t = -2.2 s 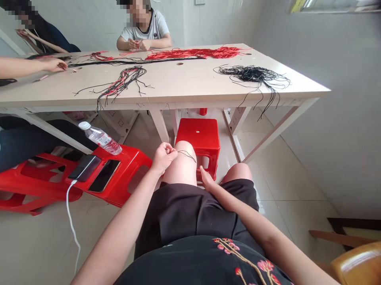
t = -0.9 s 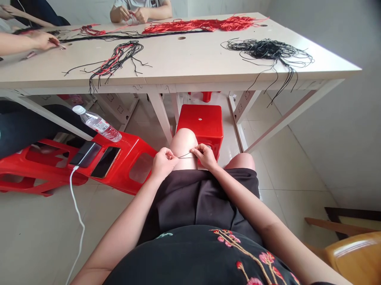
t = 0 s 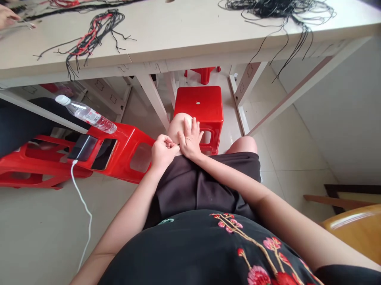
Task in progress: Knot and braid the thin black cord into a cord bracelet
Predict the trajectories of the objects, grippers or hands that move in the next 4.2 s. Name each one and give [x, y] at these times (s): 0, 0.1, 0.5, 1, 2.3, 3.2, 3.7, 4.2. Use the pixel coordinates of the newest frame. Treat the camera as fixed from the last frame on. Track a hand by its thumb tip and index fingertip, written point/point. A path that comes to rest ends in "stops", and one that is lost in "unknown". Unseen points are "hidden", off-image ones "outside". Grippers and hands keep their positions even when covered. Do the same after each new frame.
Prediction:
thin black cord: [179, 144] [179, 143] [174, 134] [176, 132] [176, 127] [177, 127] [174, 128] [171, 131]
left hand: [176, 146]/[171, 143] [175, 144]/[170, 140] [173, 138]/[167, 131] [171, 134]/[165, 127] [171, 129]/[165, 123] [171, 129]/[166, 124] [170, 129]/[166, 127] [168, 131]/[165, 130]
right hand: [179, 132]/[184, 119] [177, 129]/[183, 116] [177, 121]/[183, 108] [177, 113]/[183, 101] [174, 99]/[184, 90] [176, 98]/[183, 89] [173, 101]/[181, 94] [171, 104]/[177, 97]

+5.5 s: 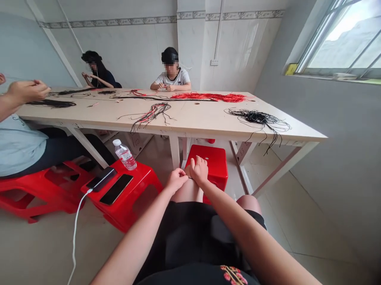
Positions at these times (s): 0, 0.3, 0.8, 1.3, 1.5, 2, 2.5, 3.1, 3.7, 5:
thin black cord: [190, 178] [191, 180] [191, 177] [192, 178] [189, 178] [191, 177] [183, 177] [184, 177] [183, 178] [180, 180]
left hand: [187, 178]/[184, 177] [185, 179]/[184, 177] [187, 178]/[185, 176] [188, 177]/[186, 176] [187, 178]/[186, 177] [187, 178]/[185, 177] [179, 177]/[177, 174] [176, 177]/[175, 174] [174, 180]/[173, 177] [169, 178]/[170, 174]

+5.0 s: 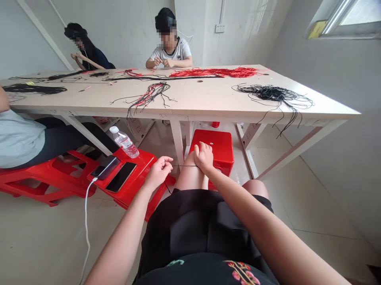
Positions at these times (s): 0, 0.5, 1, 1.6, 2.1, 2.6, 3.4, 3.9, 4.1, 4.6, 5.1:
thin black cord: [182, 165] [181, 164] [181, 164] [184, 165] [165, 167] [150, 172] [182, 173] [198, 164] [198, 164] [200, 162] [198, 168]
left hand: [170, 165]/[172, 160] [169, 162]/[172, 160] [170, 162]/[171, 161] [172, 164]/[174, 160] [137, 163]/[144, 162] [115, 172]/[122, 168] [178, 177]/[177, 169] [196, 164]/[197, 165] [196, 165]/[200, 166] [195, 163]/[191, 160] [198, 169]/[193, 167]
right hand: [196, 145]/[199, 142] [195, 145]/[197, 142] [195, 145]/[196, 142] [197, 146]/[197, 143] [198, 149]/[199, 145] [198, 150]/[199, 146] [198, 147]/[198, 144] [198, 144]/[199, 143] [198, 144]/[198, 143] [210, 150]/[205, 151] [200, 169]/[195, 169]

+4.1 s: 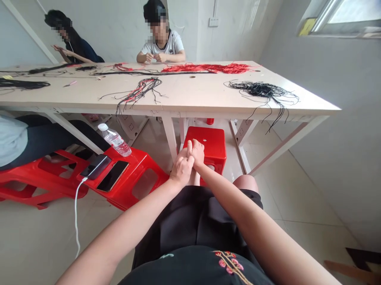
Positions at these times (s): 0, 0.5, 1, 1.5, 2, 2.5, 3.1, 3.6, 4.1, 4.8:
thin black cord: [190, 163] [191, 161] [188, 167] [179, 174] [180, 176] [184, 175] [184, 177] [189, 169] [193, 167] [191, 161]
left hand: [187, 164]/[192, 164] [186, 162]/[182, 159] [188, 168]/[183, 166] [181, 177]/[179, 176] [181, 178]/[178, 175] [184, 179]/[183, 174] [183, 179]/[183, 174] [191, 176]/[188, 170] [194, 169]/[186, 165] [189, 169]/[183, 167]
right hand: [190, 143]/[191, 142] [201, 149]/[197, 150] [191, 168]/[185, 168] [183, 177]/[179, 179] [183, 180]/[178, 179] [187, 176]/[183, 177] [188, 177]/[184, 177] [195, 171]/[192, 173] [193, 169]/[190, 170] [191, 169]/[192, 176]

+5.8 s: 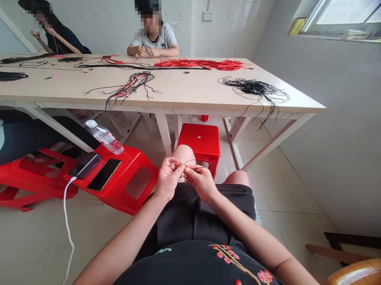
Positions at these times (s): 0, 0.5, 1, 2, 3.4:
thin black cord: [188, 162] [189, 164] [190, 162] [186, 165] [189, 178]
left hand: [186, 166]/[177, 163] [186, 166]/[185, 162] [194, 168]/[193, 166] [186, 167]/[187, 168] [179, 180]/[181, 179]
right hand: [186, 169]/[185, 169] [195, 165]/[194, 168] [193, 167]/[193, 170] [188, 169]/[186, 171] [195, 178]/[196, 176]

